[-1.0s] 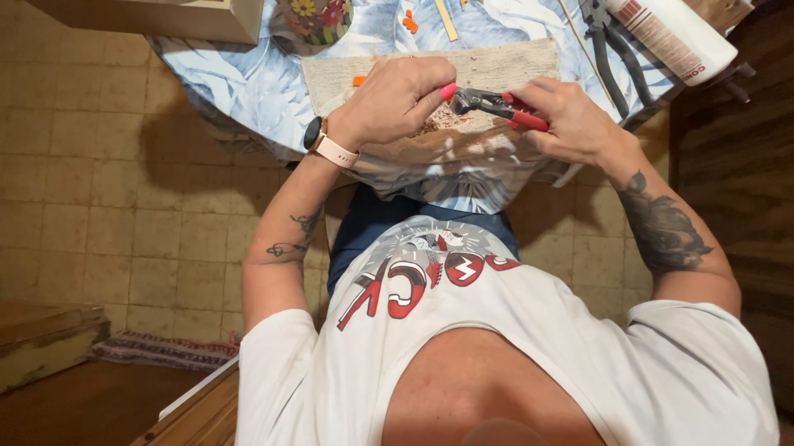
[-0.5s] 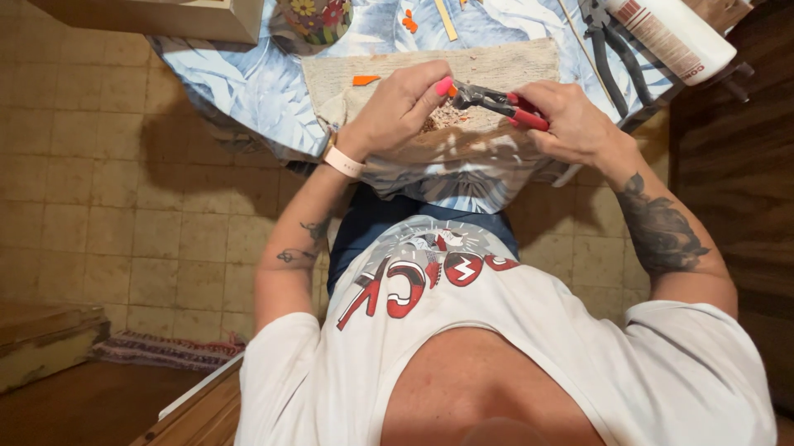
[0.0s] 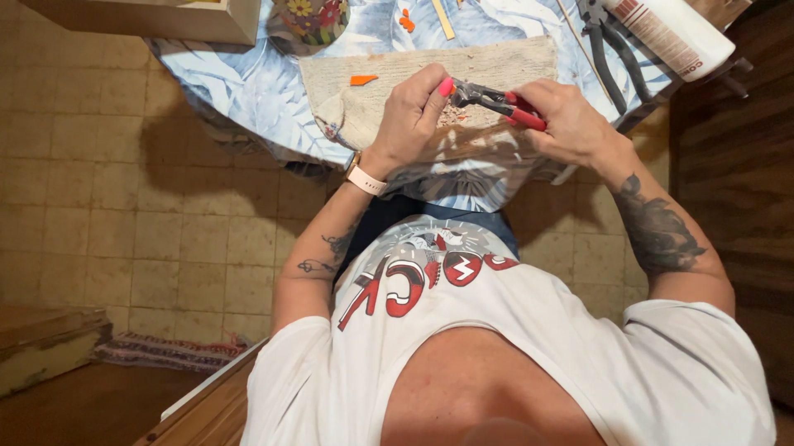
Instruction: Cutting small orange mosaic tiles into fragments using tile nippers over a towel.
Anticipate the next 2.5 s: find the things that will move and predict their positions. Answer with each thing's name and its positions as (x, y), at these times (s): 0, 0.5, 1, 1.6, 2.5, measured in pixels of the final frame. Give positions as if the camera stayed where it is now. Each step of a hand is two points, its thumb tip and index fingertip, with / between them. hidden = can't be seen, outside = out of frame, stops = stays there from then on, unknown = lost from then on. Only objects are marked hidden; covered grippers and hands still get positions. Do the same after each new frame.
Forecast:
left hand: (446, 82)/(438, 106) (451, 86)/(441, 106) (452, 86)/(445, 108) (455, 80)/(448, 102) (462, 90)/(447, 108)
right hand: (524, 124)/(517, 104) (524, 125)/(521, 112) (513, 123)/(520, 120) (525, 120)/(526, 114) (543, 128)/(535, 118)

